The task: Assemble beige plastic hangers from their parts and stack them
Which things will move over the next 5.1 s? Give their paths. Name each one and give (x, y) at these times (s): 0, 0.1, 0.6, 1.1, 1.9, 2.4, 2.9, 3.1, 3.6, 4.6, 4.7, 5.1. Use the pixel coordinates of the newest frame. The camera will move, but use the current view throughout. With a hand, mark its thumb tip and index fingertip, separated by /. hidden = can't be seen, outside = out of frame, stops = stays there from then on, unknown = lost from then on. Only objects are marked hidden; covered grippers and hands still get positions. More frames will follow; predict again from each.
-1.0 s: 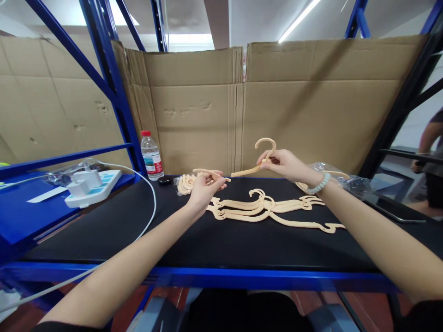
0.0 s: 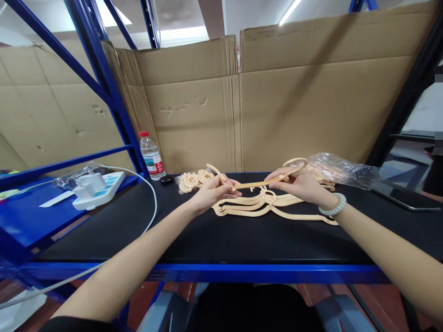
beige hanger body with hook: (279, 179) (279, 179) (280, 180) (276, 181) (277, 177) (278, 172) (271, 161) (267, 164) (270, 165) (265, 205) stops
beige hanger end piece: (221, 176) (221, 176) (221, 177) (222, 177) (216, 180) (215, 182) (207, 177) (206, 173) (205, 166) (202, 201) (204, 200) (206, 201)
left hand: (235, 186)/(230, 187) (235, 187)/(230, 187) (234, 185)/(228, 186) (237, 188)/(229, 188) (235, 183)/(230, 185) (236, 183)/(227, 185) (230, 177)/(226, 179) (222, 171)/(218, 174) (213, 168)/(211, 164) (204, 210)/(205, 207) (208, 208)/(208, 204) (243, 235)/(244, 198)
right hand: (268, 184)/(266, 183) (268, 184)/(266, 183) (269, 185)/(265, 185) (267, 186)/(263, 186) (263, 181)/(263, 183) (265, 176)/(265, 176) (270, 172)/(270, 168) (274, 175)/(273, 176) (276, 176)/(278, 178) (274, 218)/(279, 211) (280, 217)/(280, 206) (290, 237)/(270, 201)

